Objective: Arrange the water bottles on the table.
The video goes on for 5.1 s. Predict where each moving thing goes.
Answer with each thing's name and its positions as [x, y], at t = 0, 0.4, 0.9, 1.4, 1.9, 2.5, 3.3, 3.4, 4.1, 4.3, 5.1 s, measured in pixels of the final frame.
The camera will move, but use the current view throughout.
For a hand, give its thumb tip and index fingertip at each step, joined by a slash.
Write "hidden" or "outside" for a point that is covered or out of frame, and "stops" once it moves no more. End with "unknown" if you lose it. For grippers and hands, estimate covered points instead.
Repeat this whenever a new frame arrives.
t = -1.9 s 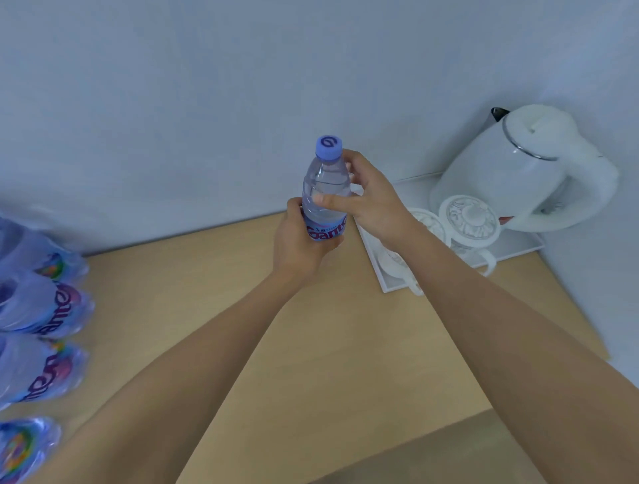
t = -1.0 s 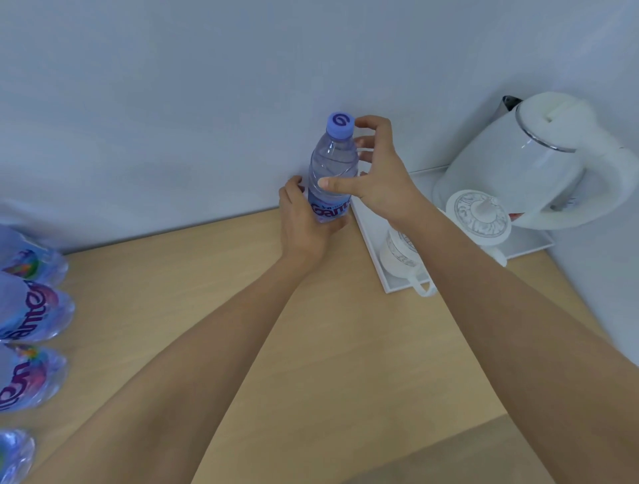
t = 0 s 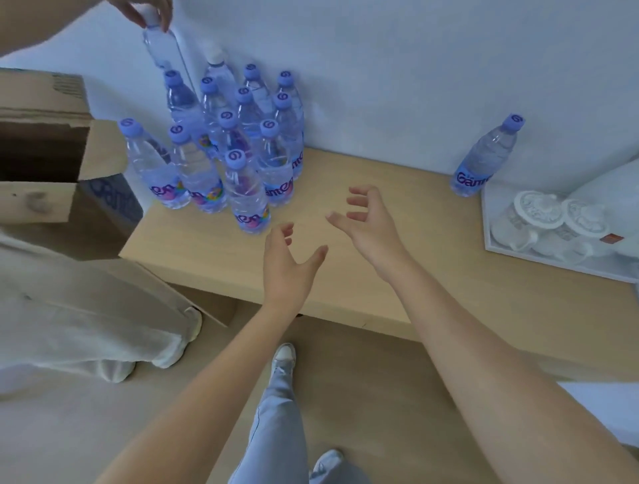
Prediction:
clear water bottle with blue cap: [246, 194] [246, 194] [248, 188] [295, 198] [434, 235] [515, 241] [480, 193] [477, 183] [446, 161] [449, 155] [452, 145]
left hand: [325, 244]/[293, 222] [257, 220]/[222, 203] [265, 216]/[243, 192] [312, 240]/[281, 211] [434, 309]/[405, 261] [512, 317]/[463, 261] [485, 251]/[448, 215] [483, 239]/[445, 206] [441, 203]/[433, 182] [444, 195]/[433, 179] [440, 186]/[424, 157]
right hand: [325, 209]/[348, 189] [238, 193]/[258, 167] [230, 199]/[249, 172] [281, 202]/[300, 182] [435, 221]/[439, 209] [518, 227]/[520, 207] [480, 183]/[486, 170] [471, 174]/[481, 160] [435, 161]/[453, 145] [438, 158]/[458, 138] [442, 148]/[482, 124]

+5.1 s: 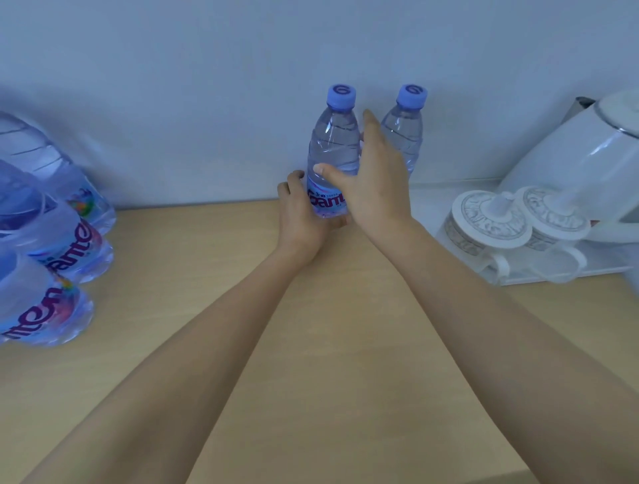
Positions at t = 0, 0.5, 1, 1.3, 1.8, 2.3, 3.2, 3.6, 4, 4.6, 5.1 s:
clear water bottle with blue cap: [35, 299] [35, 299] [35, 299] [35, 299] [8, 278] [63, 286] [169, 361] [293, 410] [294, 334] [251, 213] [261, 166]
left hand: [341, 215]/[304, 179] [287, 281]/[220, 240] [89, 420]/outside [18, 356]/outside [33, 323]/outside [95, 392]/[41, 323] outside outside [347, 454]/[267, 388] [284, 277]/[246, 245] [284, 227]/[254, 209]
right hand: [317, 161]/[363, 111] [279, 240]/[324, 188] [40, 377]/[144, 265] outside/[1, 232] outside outside [35, 390]/[160, 298] outside/[283, 386] [237, 384]/[290, 319] [217, 219]/[245, 187] [234, 179]/[264, 136]

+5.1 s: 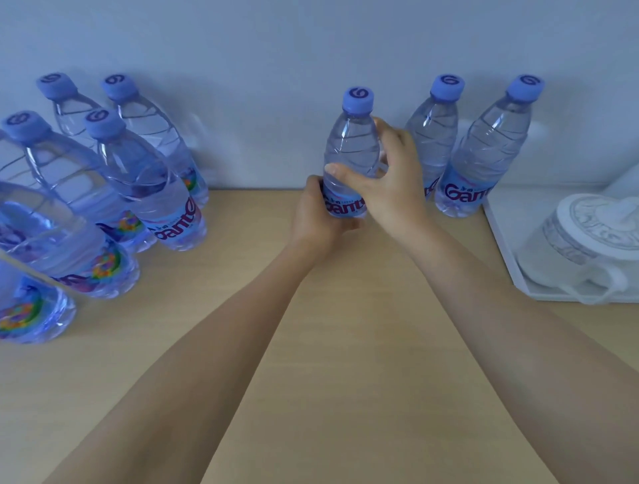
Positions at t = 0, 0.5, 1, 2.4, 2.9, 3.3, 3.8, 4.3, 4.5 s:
clear water bottle with blue cap: [351, 155] [351, 142] stops
clear water bottle with blue cap: [150, 183] [150, 183] [150, 183] [225, 191] [303, 185] [412, 184] [485, 205] [490, 204] [489, 200]
left hand: [365, 217]/[334, 197] [359, 206]/[330, 178] [283, 263]/[236, 233] [244, 282]/[217, 227] [305, 300]/[301, 257] [422, 304]/[386, 238] [490, 290]/[457, 243] [491, 256]/[467, 216] [488, 248]/[461, 209]
right hand: [329, 165]/[359, 125] [330, 148]/[372, 131] [266, 189]/[323, 143] [185, 177]/[217, 159] [285, 152]/[315, 157] [407, 164]/[431, 148] [481, 214]/[502, 166] [491, 220]/[520, 178] [494, 215]/[532, 175]

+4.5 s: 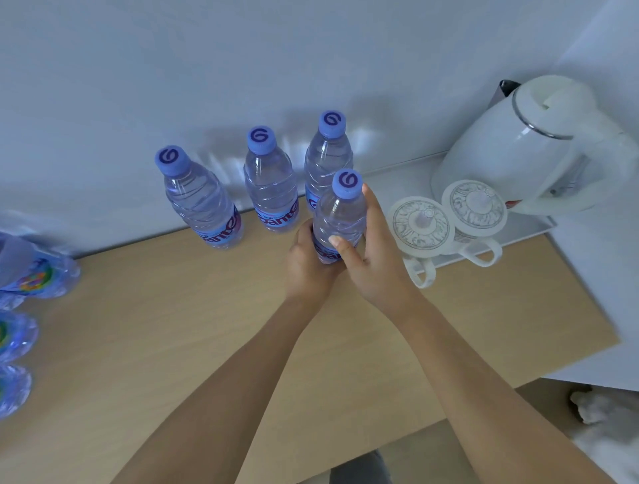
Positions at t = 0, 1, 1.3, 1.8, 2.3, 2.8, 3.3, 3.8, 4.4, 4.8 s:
clear water bottle with blue cap: [12, 389] [12, 389] [12, 389] [12, 389] outside [55, 352] [106, 290] [236, 336] [248, 265] [266, 234]
left hand: [349, 254]/[324, 222] [323, 281]/[282, 251] [231, 323]/[182, 300] [54, 400]/outside [8, 441]/outside [26, 455]/outside [96, 414]/[49, 368] outside/[198, 421] [282, 335]/[242, 313] [294, 294]/[256, 270]
right hand: [340, 237]/[365, 191] [326, 281]/[354, 232] [201, 311]/[218, 256] outside outside outside outside/[25, 278] [202, 444]/[206, 368] [233, 309]/[232, 277] [255, 269]/[255, 226]

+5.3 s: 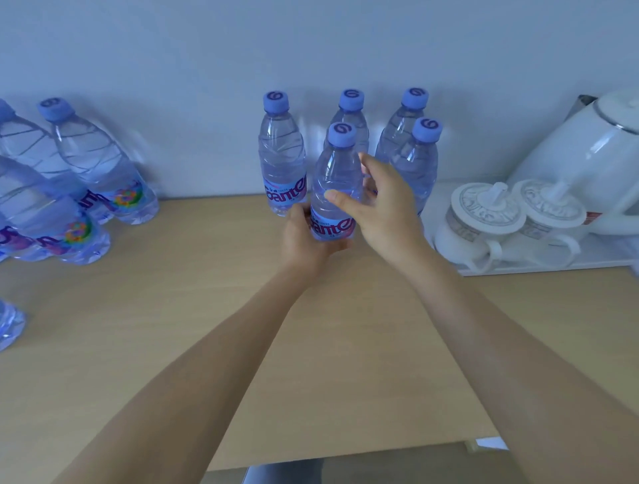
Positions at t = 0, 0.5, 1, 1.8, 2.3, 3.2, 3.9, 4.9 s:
clear water bottle with blue cap: [45, 215] [45, 215] [45, 215] [45, 215] [45, 215] [110, 245] [178, 338] [248, 264]
left hand: [351, 243]/[319, 213] [357, 236]/[327, 210] [361, 241]/[317, 201] [108, 319]/[38, 296] [69, 269]/[6, 256] [135, 306]/[81, 270] [224, 459]/[157, 383] [281, 354]/[221, 312]
right hand: [326, 191]/[353, 161] [338, 181]/[359, 175] [342, 196]/[378, 181] [88, 270]/[148, 219] outside/[30, 176] [47, 237]/[73, 212] [101, 370]/[172, 304] [224, 258]/[250, 227]

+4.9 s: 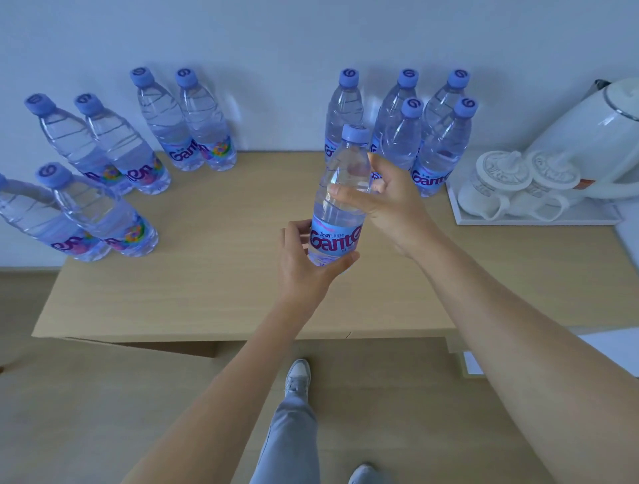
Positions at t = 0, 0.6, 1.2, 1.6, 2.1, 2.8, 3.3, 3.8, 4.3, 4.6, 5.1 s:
clear water bottle with blue cap: [340, 197] [344, 173] [348, 147] [349, 145] [346, 141] stops
clear water bottle with blue cap: [207, 121] [207, 121] [207, 121] [207, 121] [207, 121] [207, 121] [207, 120] [228, 151] [283, 192] [353, 220] [435, 257]
left hand: [357, 255]/[320, 227] [353, 221]/[330, 195] [353, 190]/[333, 167] [354, 191]/[331, 163] [306, 212]/[277, 194] [209, 169]/[176, 156] [210, 165]/[183, 152] [240, 194]/[207, 166] [311, 248]/[269, 224] [384, 298]/[330, 255] [455, 342]/[404, 294]
right hand: [333, 190]/[343, 172] [333, 174]/[354, 144] [338, 153]/[359, 124] [335, 154]/[366, 114] [321, 201]/[347, 171] [191, 133]/[218, 103] [184, 127]/[214, 106] [206, 145]/[227, 140] [269, 194]/[291, 174] [339, 232]/[369, 199] [442, 268]/[446, 241]

